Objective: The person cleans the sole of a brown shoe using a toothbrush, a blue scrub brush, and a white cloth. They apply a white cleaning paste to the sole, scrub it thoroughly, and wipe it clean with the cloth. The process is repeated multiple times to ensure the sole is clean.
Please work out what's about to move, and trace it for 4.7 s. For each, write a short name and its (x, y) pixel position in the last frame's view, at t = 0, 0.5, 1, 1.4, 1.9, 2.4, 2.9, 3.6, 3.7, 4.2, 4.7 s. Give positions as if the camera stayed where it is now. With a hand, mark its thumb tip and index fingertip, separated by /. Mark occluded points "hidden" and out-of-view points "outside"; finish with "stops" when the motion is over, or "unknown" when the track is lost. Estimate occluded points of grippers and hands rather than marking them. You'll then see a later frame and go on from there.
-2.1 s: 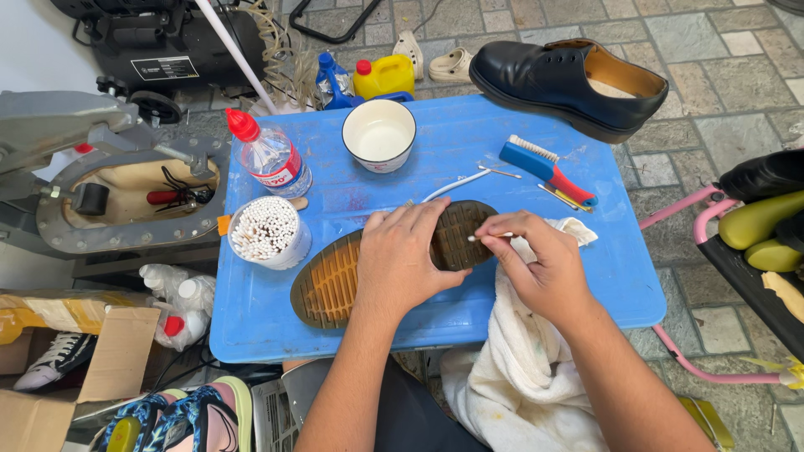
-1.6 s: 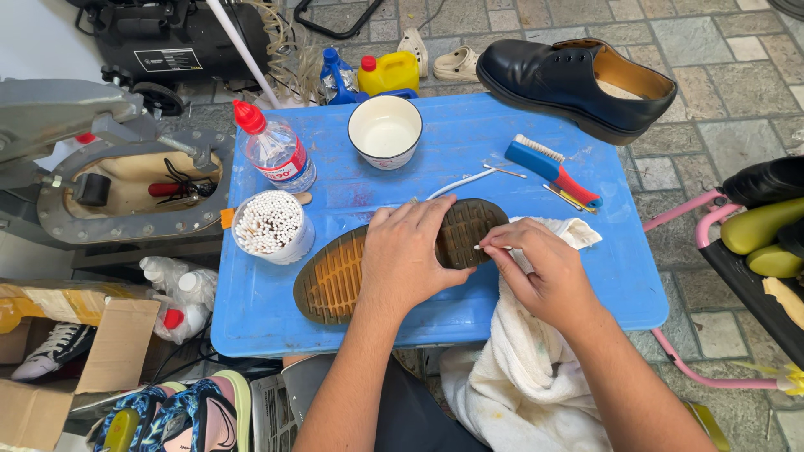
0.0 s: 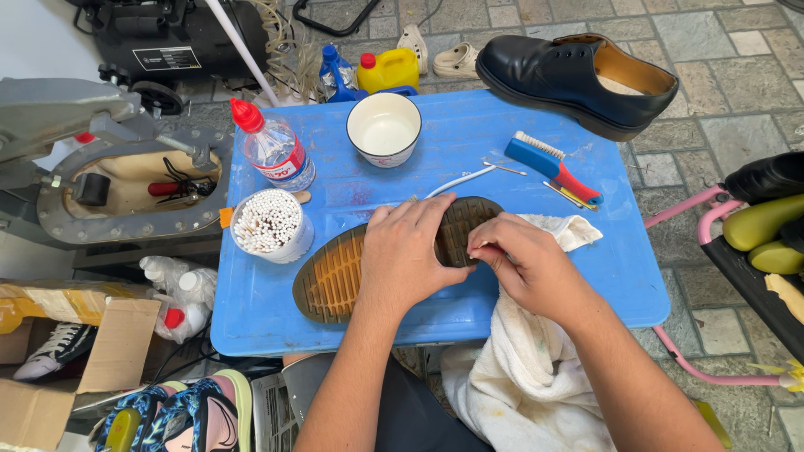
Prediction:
cotton swab: (481, 252) (476, 247) (469, 217) (517, 230) (507, 215) (504, 224) (493, 225) (497, 217) (502, 220) (501, 232) (547, 224)
left hand: (466, 271)/(450, 196) (464, 271)/(451, 197) (473, 268)/(431, 161) (470, 275)/(445, 185) (471, 273)/(449, 188) (472, 271)/(450, 189) (471, 273)/(451, 189) (474, 270)/(453, 189) (472, 274)/(453, 190) (472, 274)/(451, 188) (434, 278)/(411, 188)
right hand: (481, 254)/(480, 247) (469, 255)/(467, 248) (468, 222)/(470, 213) (509, 235)/(527, 239) (499, 225)/(519, 235) (497, 229)/(510, 232) (492, 227)/(509, 231) (492, 222)/(502, 214) (498, 224)/(509, 219) (491, 237)/(502, 233) (542, 227)/(553, 219)

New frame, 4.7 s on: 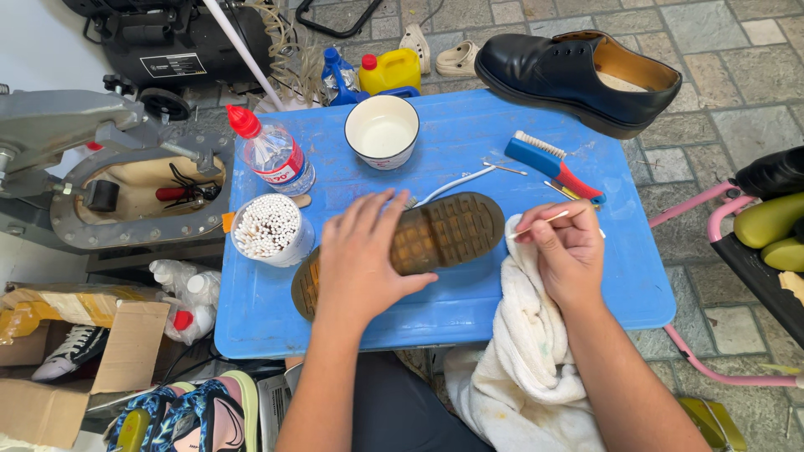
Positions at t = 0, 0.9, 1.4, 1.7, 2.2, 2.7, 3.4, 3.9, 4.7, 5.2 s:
blue and red scrub brush: (553, 167) (553, 167) (541, 168) (546, 171) (453, 122) (400, 139) (425, 105) (437, 124) (446, 254) (428, 250)
cotton swab: (536, 225) (526, 223) (518, 222) stops
left hand: (430, 282)/(403, 193) (430, 273)/(373, 205) (356, 226)/(359, 220) (359, 231)/(363, 228) (365, 232)/(368, 228) (364, 234)/(367, 227) (403, 298)/(359, 210) (409, 256)/(364, 212) (355, 231)/(354, 234) (350, 229)/(353, 237)
right hand: (537, 226)/(548, 218) (506, 382)/(507, 371) (555, 181)/(562, 165) (559, 188)/(569, 167) (465, 133)/(475, 106) (405, 148)/(410, 129) (430, 125)/(438, 96) (441, 143)/(442, 114) (448, 276)/(449, 239) (433, 270)/(434, 239)

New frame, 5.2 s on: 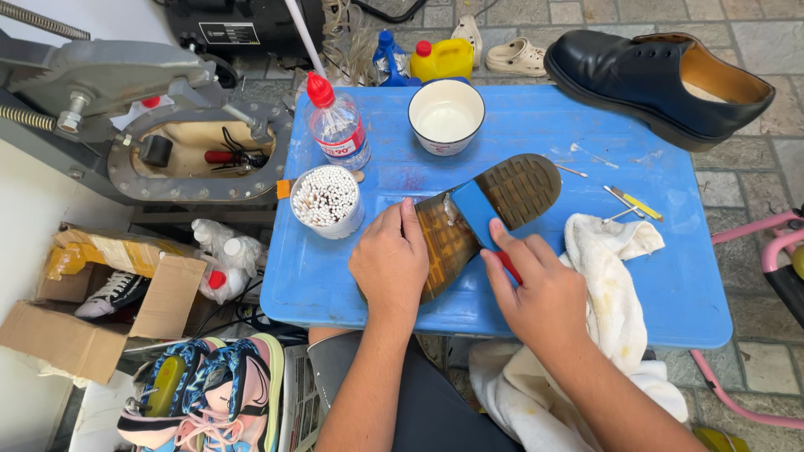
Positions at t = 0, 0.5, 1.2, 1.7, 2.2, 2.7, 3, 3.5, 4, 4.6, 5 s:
blue and red scrub brush: (491, 234) (487, 222) (483, 254) (484, 261) (480, 264) (477, 257) (462, 258) (455, 267) (502, 246) (506, 246) (493, 217)
right hand: (488, 255)/(495, 224) (482, 247)/(490, 219) (480, 276)/(485, 244) (482, 282)/(486, 251) (479, 286)/(484, 253) (478, 280)/(481, 249) (462, 285)/(466, 252) (453, 296)/(457, 262) (502, 273)/(506, 239) (503, 273)/(506, 241) (489, 245)/(493, 215)

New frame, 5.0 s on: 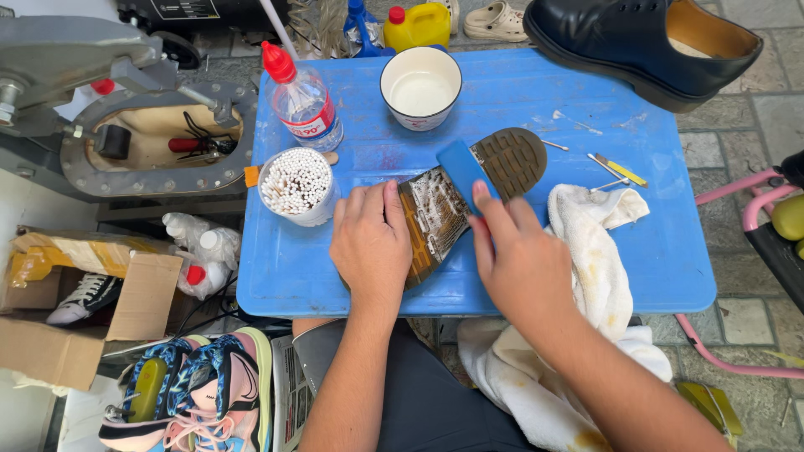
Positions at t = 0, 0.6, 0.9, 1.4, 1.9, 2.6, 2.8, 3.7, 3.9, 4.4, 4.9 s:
blue and red scrub brush: (477, 193) (463, 233) (451, 209) (451, 224) (458, 232) (488, 246) (479, 192) (479, 210) (497, 225) (481, 238) (480, 225)
right hand: (475, 223)/(478, 192) (465, 261)/(466, 229) (451, 234)/(455, 206) (450, 256)/(453, 223) (455, 265)/(460, 232) (487, 270)/(489, 237) (477, 215)/(481, 184) (475, 239)/(479, 214) (496, 253)/(500, 229) (478, 262)/(483, 237) (480, 252)/(484, 226)

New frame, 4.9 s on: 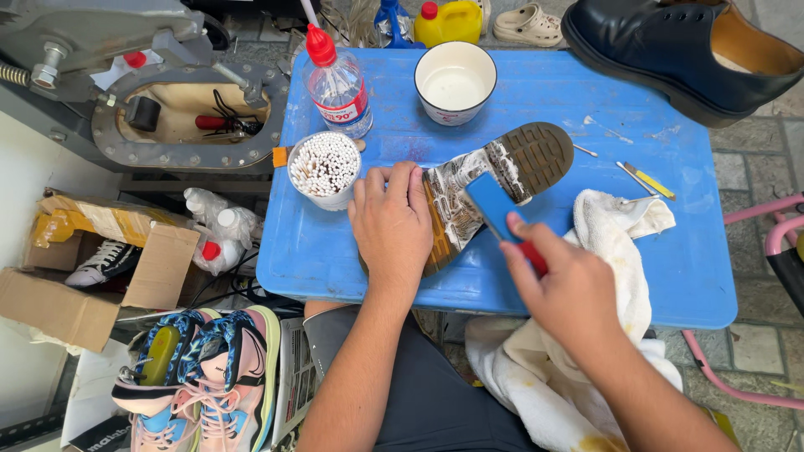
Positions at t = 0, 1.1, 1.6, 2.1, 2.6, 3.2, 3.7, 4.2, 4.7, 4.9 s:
blue and red scrub brush: (507, 222) (493, 186) (495, 202) (486, 211) (480, 223) (475, 211) (500, 241) (521, 237) (511, 206) (517, 211)
right hand: (505, 249)/(512, 223) (489, 209)/(497, 190) (494, 227)/(501, 203) (485, 238)/(489, 209) (477, 251)/(480, 219) (471, 240)/(476, 208) (496, 267)/(500, 238) (519, 264)/(524, 235) (504, 238)/(508, 208) (511, 241)/(516, 211)

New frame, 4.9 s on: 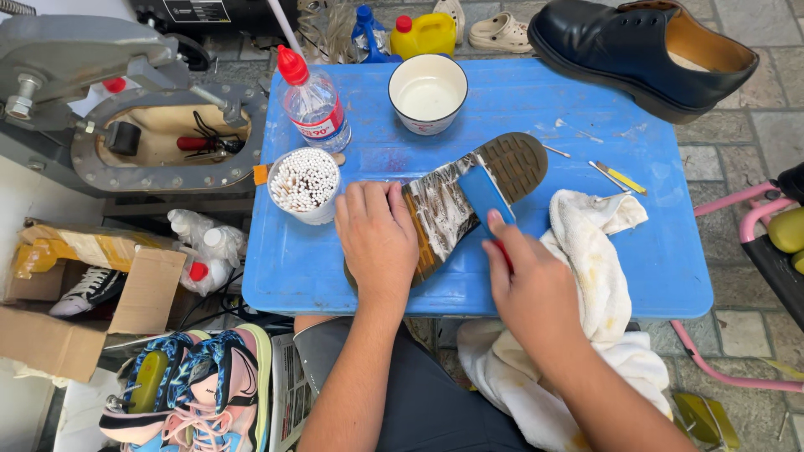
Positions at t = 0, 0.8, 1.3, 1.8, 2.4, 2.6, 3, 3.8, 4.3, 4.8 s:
blue and red scrub brush: (492, 217) (458, 229) (455, 237) (462, 241) (478, 244) (471, 196) (471, 202) (466, 254) (458, 253) (490, 224)
right hand: (489, 246)/(491, 217) (457, 262)/(459, 233) (454, 266)/(456, 237) (462, 273)/(461, 240) (476, 268)/(479, 240) (466, 223)/(473, 201) (467, 229)/(472, 205) (464, 281)/(467, 248) (455, 283)/(458, 250) (484, 252)/(492, 224)

